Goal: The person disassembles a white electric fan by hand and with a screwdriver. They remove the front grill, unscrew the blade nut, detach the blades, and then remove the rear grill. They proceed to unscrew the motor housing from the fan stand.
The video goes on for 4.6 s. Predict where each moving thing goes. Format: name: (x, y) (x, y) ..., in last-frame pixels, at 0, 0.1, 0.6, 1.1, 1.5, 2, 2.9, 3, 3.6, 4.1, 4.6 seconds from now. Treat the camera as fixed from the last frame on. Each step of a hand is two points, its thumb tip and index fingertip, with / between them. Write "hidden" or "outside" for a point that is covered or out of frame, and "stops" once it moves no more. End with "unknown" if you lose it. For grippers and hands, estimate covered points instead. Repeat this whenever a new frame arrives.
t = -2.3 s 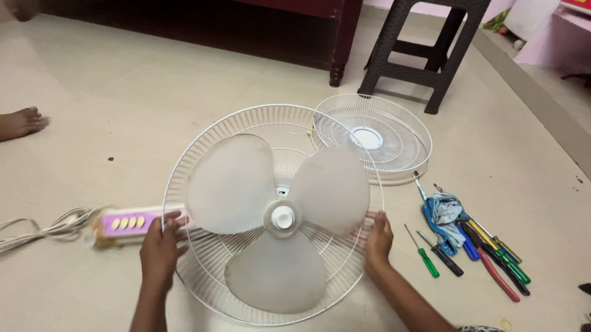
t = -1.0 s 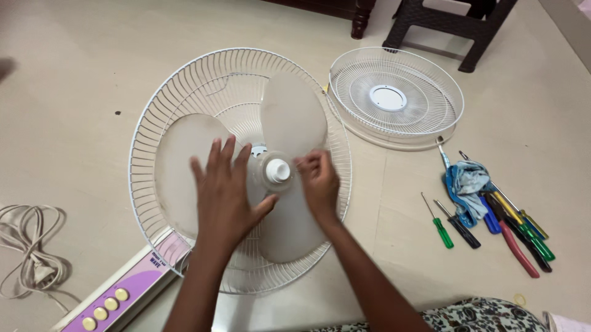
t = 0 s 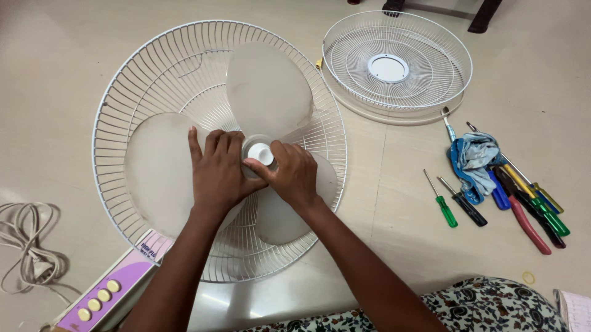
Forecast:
translucent three-blade fan propeller: (257, 155) (258, 155) (257, 156) (253, 155) (249, 153) (244, 151) (246, 146) stops
white blade cap nut: (261, 154) (262, 154) (260, 156) (257, 154) (252, 153) (246, 152) (247, 145) stops
left hand: (270, 176)/(238, 137) (270, 176)/(238, 137) (267, 183)/(238, 140) (268, 179)/(233, 138) (265, 170)/(225, 136) (261, 167)/(221, 135) (266, 165)/(221, 133) stops
right hand: (246, 163)/(276, 161) (248, 167)/(278, 159) (251, 173)/(267, 144) (244, 157)/(270, 153) (242, 173)/(267, 144) (249, 164)/(269, 140) (244, 153)/(267, 138) (248, 135)/(271, 158) (253, 164)/(244, 133) (250, 152)/(270, 133) (240, 139)/(270, 147)

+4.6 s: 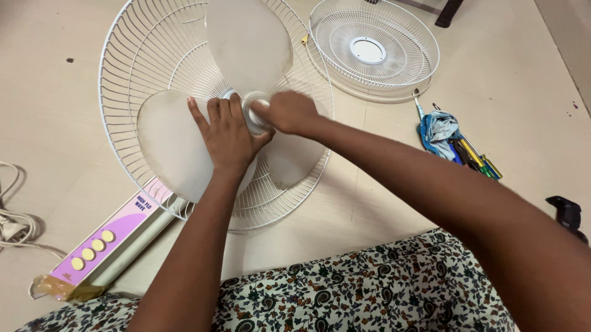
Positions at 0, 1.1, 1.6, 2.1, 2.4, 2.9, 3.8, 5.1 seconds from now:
right hand: (250, 104)/(274, 116) (264, 125)/(259, 93) (261, 99)/(278, 128) (257, 123)/(262, 99) (257, 108)/(269, 95) (270, 103)/(279, 114) (264, 124)/(251, 98) (267, 93)/(280, 105)

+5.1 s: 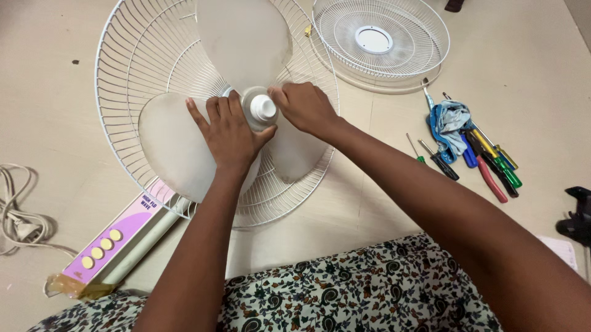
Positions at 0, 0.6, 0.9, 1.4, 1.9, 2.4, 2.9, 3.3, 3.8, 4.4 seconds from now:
white blade cap nut: (264, 107) (266, 105) (266, 106) (265, 106) (264, 106) (262, 105) (264, 103) (266, 101) (278, 144) (370, 123)
right hand: (271, 90)/(284, 101) (268, 89)/(283, 112) (273, 126)/(251, 106) (264, 93)/(282, 82) (261, 99)/(275, 95) (254, 116)/(255, 87) (268, 125)/(249, 105) (277, 86)/(293, 119) (273, 128)/(283, 120) (369, 122)/(371, 112)

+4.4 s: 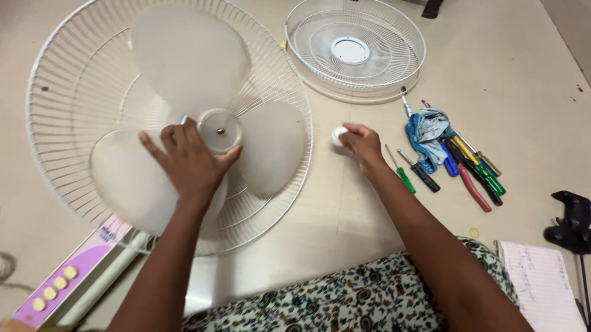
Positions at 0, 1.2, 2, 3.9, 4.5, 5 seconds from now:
white electric fan with rear grill and purple stand: (183, 136) (183, 136) (183, 136) (183, 136) (183, 136) (165, 138)
translucent three-blade fan propeller: (219, 131) (189, 137) (162, 124) (289, 80) (257, 80) (257, 80)
white rear grill lock nut: hidden hidden hidden (162, 146) (182, 140) (190, 138)
left hand: (241, 149)/(192, 122) (97, 143)/outside (41, 120)/outside unknown
right hand: (340, 135)/(342, 125) (228, 171)/(214, 110) (187, 146)/(177, 92) (272, 92)/(284, 58) (166, 154)/(183, 126) (164, 143)/(188, 135)

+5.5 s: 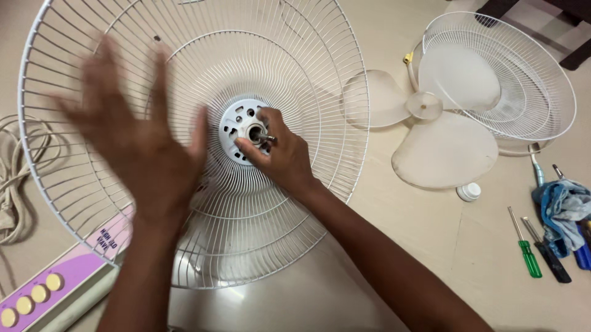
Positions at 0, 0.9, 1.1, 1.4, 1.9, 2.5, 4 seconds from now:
white electric fan with rear grill and purple stand: (240, 135) (247, 151) (302, 185) (334, 192) (324, 194) (316, 171) (333, 228)
white rear grill lock nut: (256, 134) (248, 125) (295, 148) (322, 153) (329, 154) (324, 141) (330, 165)
left hand: (203, 118)/(161, 66) (65, 85)/(73, 74) (135, 102)/(144, 93) (165, 106)/(174, 101) (162, 104)/(170, 100) (157, 83)/(159, 78) (322, 229)/(320, 138)
right hand: (237, 144)/(261, 116) (390, 150)/(386, 147) (458, 180)/(452, 181) (498, 184)/(532, 167) (300, 167)/(346, 162) (304, 152)/(350, 146) (327, 188)/(338, 156)

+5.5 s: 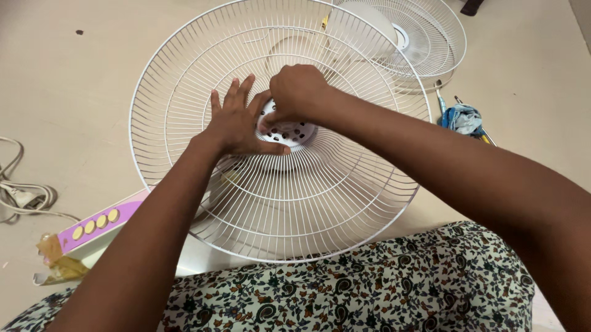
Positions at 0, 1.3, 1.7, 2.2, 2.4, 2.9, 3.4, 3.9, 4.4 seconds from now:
left hand: (285, 158)/(269, 90) (260, 120)/(195, 55) (186, 143)/(102, 116) (183, 149)/(104, 120) (196, 143)/(120, 113) (287, 145)/(255, 80) (307, 154)/(266, 85) (306, 155)/(265, 88) (308, 154)/(264, 92)
right hand: (268, 125)/(292, 102) (277, 135)/(279, 110) (275, 130)/(280, 105) (276, 131)/(280, 108) (276, 132)/(280, 108) (277, 130)/(277, 106) (279, 113)/(274, 102) (281, 119)/(281, 105) (276, 121)/(287, 99)

